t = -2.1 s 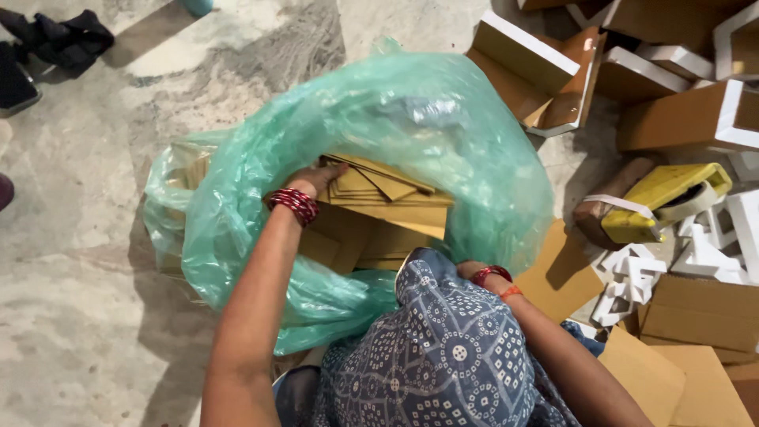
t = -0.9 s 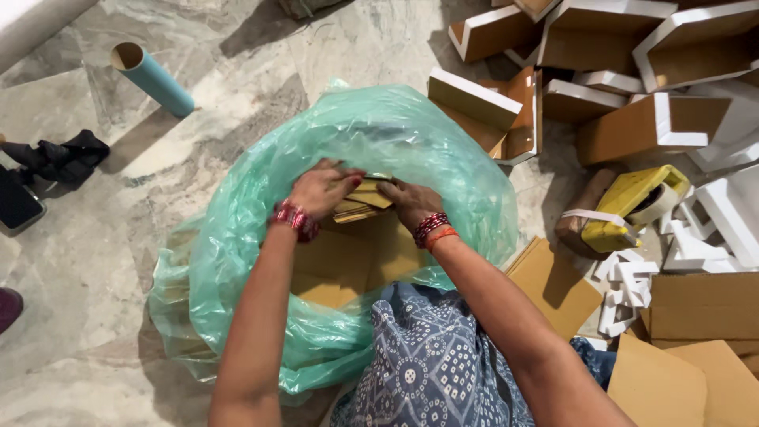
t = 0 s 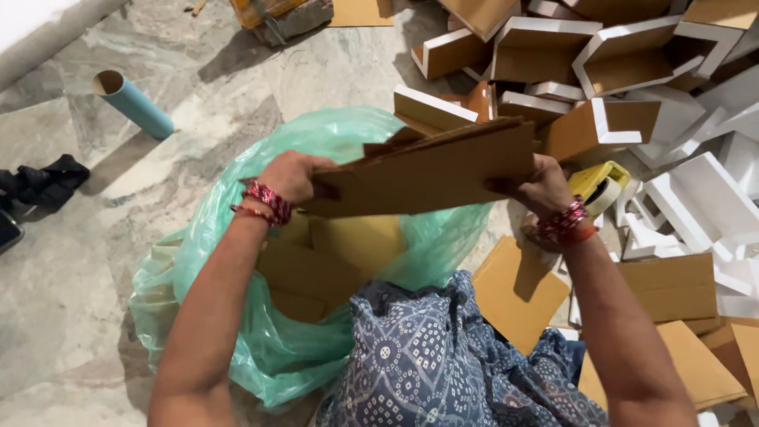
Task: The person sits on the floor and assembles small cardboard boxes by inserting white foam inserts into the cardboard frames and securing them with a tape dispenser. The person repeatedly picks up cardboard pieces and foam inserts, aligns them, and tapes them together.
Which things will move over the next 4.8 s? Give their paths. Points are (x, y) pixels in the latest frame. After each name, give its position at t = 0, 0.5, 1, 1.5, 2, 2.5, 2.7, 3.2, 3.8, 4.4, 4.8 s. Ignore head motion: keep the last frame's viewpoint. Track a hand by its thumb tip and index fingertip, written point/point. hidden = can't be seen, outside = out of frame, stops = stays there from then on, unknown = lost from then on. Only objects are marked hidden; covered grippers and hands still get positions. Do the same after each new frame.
stack of brown cardboard sheets: (421, 170) (484, 217) (542, 210) (658, 240) (551, 231) (531, 249) (504, 263) (541, 262) (602, 224) (599, 216) (606, 212)
few brown cardboard sheets: hidden hidden (330, 223) (307, 226) (307, 226) (307, 226) (307, 226) (307, 226) (304, 239) (323, 176) hidden
left hand: (319, 188)/(340, 168) (364, 256)/(376, 227) (321, 211)/(304, 190) (342, 282)/(347, 265) (545, 221)/(537, 196) (496, 242)/(501, 227) (469, 252)/(469, 233) (464, 259)/(464, 236) (357, 244)/(357, 216) (320, 159)/(328, 140) (608, 157)/(607, 128)
right hand: (491, 190)/(489, 178) (549, 226)/(542, 218) (589, 238)/(577, 230) (676, 284)/(651, 259) (559, 275)/(561, 266) (541, 292)/(552, 278) (532, 302)/(557, 281) (555, 289)/(564, 281) (627, 273)/(622, 261) (604, 272)/(587, 269) (621, 298)/(609, 276)

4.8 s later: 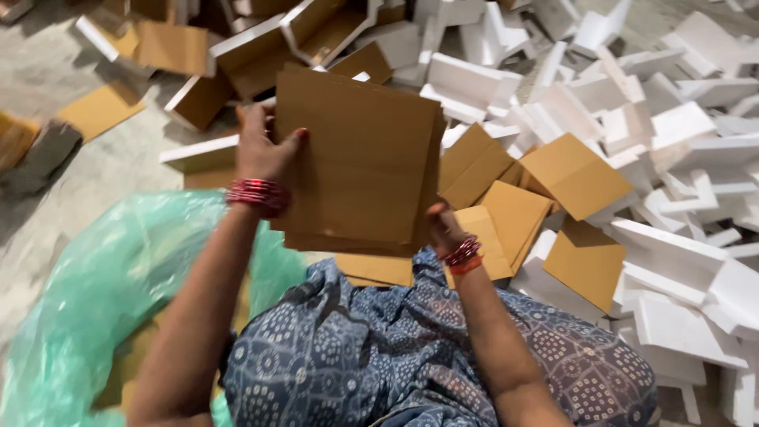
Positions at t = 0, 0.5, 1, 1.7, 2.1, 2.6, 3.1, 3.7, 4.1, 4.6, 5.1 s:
stack of brown cardboard sheets: (356, 160) (390, 191) (384, 214) outside outside hidden hidden hidden hidden hidden hidden
stack of brown cardboard sheets: hidden hidden hidden hidden hidden hidden (184, 358) (206, 352) (166, 333) outside (303, 152)
left hand: (298, 132)/(280, 111) (358, 193)/(352, 172) (353, 217)/(356, 191) (422, 232)/(436, 210) (367, 227)/(374, 211) (365, 226)/(370, 211) (271, 301)/(271, 297) (220, 323)/(196, 307) (144, 353)/(135, 319) (202, 366)/(199, 324) (263, 211)/(242, 163)
right hand: (432, 204)/(421, 192) (417, 231)/(420, 214) (419, 249)/(427, 228) outside outside (740, 152)/(746, 147) (493, 255)/(477, 246) (484, 258)/(478, 245) (471, 250)/(466, 237) (474, 243)/(468, 228) (437, 201)/(414, 170)

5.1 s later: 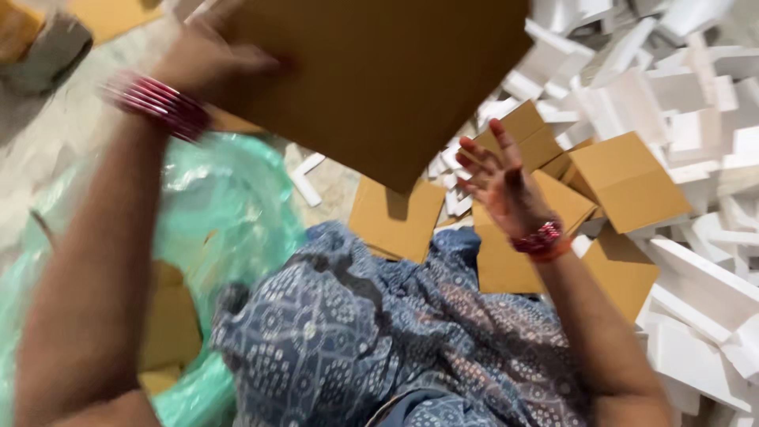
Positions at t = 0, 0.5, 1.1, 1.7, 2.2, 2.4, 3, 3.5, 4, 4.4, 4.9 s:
stack of brown cardboard sheets: (374, 77) (398, 144) (394, 158) (420, 132) (399, 162) (393, 171) (399, 142) stops
white L-shaped foam insert: (700, 285) (700, 285) (700, 285) (700, 285) (700, 285) (700, 285) (700, 285) (700, 285) (695, 276) (665, 290) (630, 169)
left hand: (309, 135)/(296, 74) (369, 165)/(355, 135) (385, 176)/(378, 145) (407, 130)/(415, 125) (365, 161)/(370, 167) (355, 167)/(354, 170) (351, 253)/(355, 255) (360, 182)/(387, 153) (365, 172)/(393, 136) (369, 159)/(391, 141) (368, 168)/(376, 129)
right hand: (515, 171)/(488, 130) (425, 175)/(437, 161) (416, 176)/(420, 169) (452, 162)/(440, 155) (435, 179)/(437, 165) (422, 187)/(432, 171) (529, 198)/(550, 180) (551, 204)/(566, 197) (672, 229)/(696, 212) (715, 271)/(718, 270) (692, 184)/(721, 181)

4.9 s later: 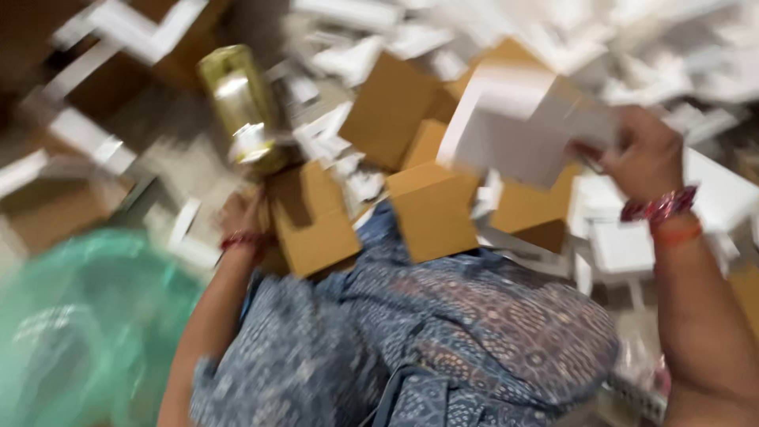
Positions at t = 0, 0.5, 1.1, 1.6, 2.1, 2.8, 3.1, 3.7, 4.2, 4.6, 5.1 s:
white L-shaped foam insert: (522, 125) (284, 272) (270, 257) (299, 255) (304, 247) (282, 233) (279, 235) (280, 233) (262, 240) (244, 239) (238, 232)
creased brown cardboard sheet: (433, 212) (433, 212) (433, 212) (433, 212) (419, 223) (302, 267) (307, 267) (308, 256) (305, 254) (290, 252) (284, 246)
left hand: (273, 248)/(259, 204) (257, 230)/(250, 207) (278, 238)/(270, 233) (274, 255)/(273, 228) (274, 251)/(271, 227) (288, 240)/(282, 225) (273, 241)/(273, 229) (273, 237)/(274, 224) (280, 234)/(282, 217) (273, 243)/(274, 216) (266, 230)/(274, 213)
right hand: (583, 150)/(607, 138) (334, 247)/(312, 241) (313, 225)/(292, 201) (330, 225)/(327, 202) (426, 232)/(454, 194) (309, 247)/(304, 244) (305, 236)/(293, 231) (324, 218)/(304, 206) (320, 230)/(303, 203) (289, 153)/(294, 152) (316, 226)/(318, 230)

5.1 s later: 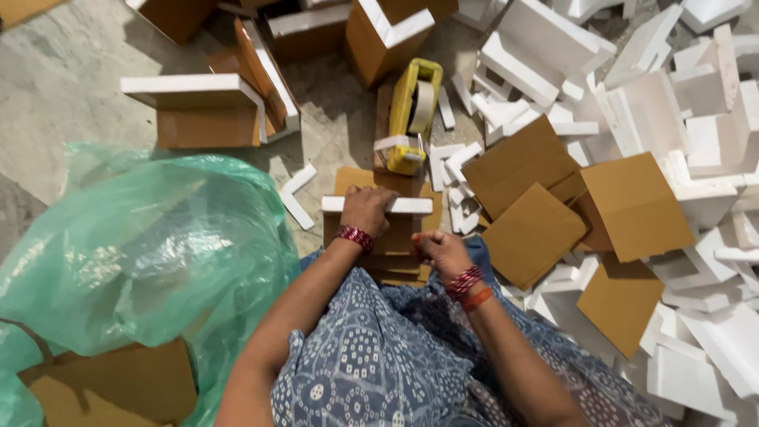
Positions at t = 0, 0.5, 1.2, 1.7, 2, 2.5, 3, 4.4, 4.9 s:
white L-shaped foam insert: (379, 205) (378, 216) (377, 215) (385, 224) (399, 228) (422, 219) (428, 226) (414, 228) (408, 201)
creased brown cardboard sheet: (389, 234) (385, 245) (387, 247) (389, 255) (391, 255) (402, 246) (425, 254) (412, 258) (431, 233)
left hand: (381, 212)/(396, 201) (379, 226)/(395, 210) (383, 221)/(395, 211) (378, 225)/(389, 216) (356, 227)/(362, 209) (384, 222)/(395, 200) (393, 231)/(394, 208) (372, 218)/(381, 207) (413, 214)/(399, 193)
right hand: (423, 229)/(420, 233) (424, 228)/(426, 217) (399, 213)/(403, 212) (409, 238)/(404, 218) (420, 218)/(425, 193) (418, 203)/(415, 211) (394, 234)/(391, 232) (411, 226)/(415, 206) (443, 231)/(451, 233)

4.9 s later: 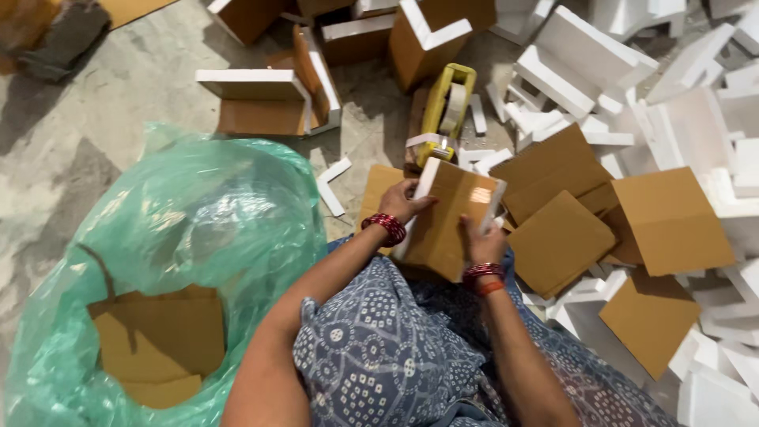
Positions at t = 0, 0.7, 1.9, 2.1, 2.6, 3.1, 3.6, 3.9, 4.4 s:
white L-shaped foam insert: (427, 190) (395, 195) (394, 206) (393, 203) (407, 206) (436, 208) (444, 210) (441, 212) (424, 210)
creased brown cardboard sheet: (448, 222) (401, 225) (400, 234) (400, 234) (404, 236) (422, 234) (438, 236) (437, 239) (422, 241)
left hand: (432, 200)/(419, 182) (405, 207)/(415, 188) (401, 204)/(412, 188) (403, 204)/(411, 195) (387, 199)/(390, 194) (402, 205)/(412, 183) (402, 203)/(412, 184) (404, 208)/(408, 183) (402, 211)/(399, 193)
right hand: (460, 220)/(467, 224) (438, 164)/(439, 166) (421, 200)/(424, 202) (425, 202)/(428, 203) (441, 230)/(443, 205) (429, 136)/(434, 147) (407, 227)/(404, 231) (406, 224)/(404, 219) (423, 171)/(424, 172)

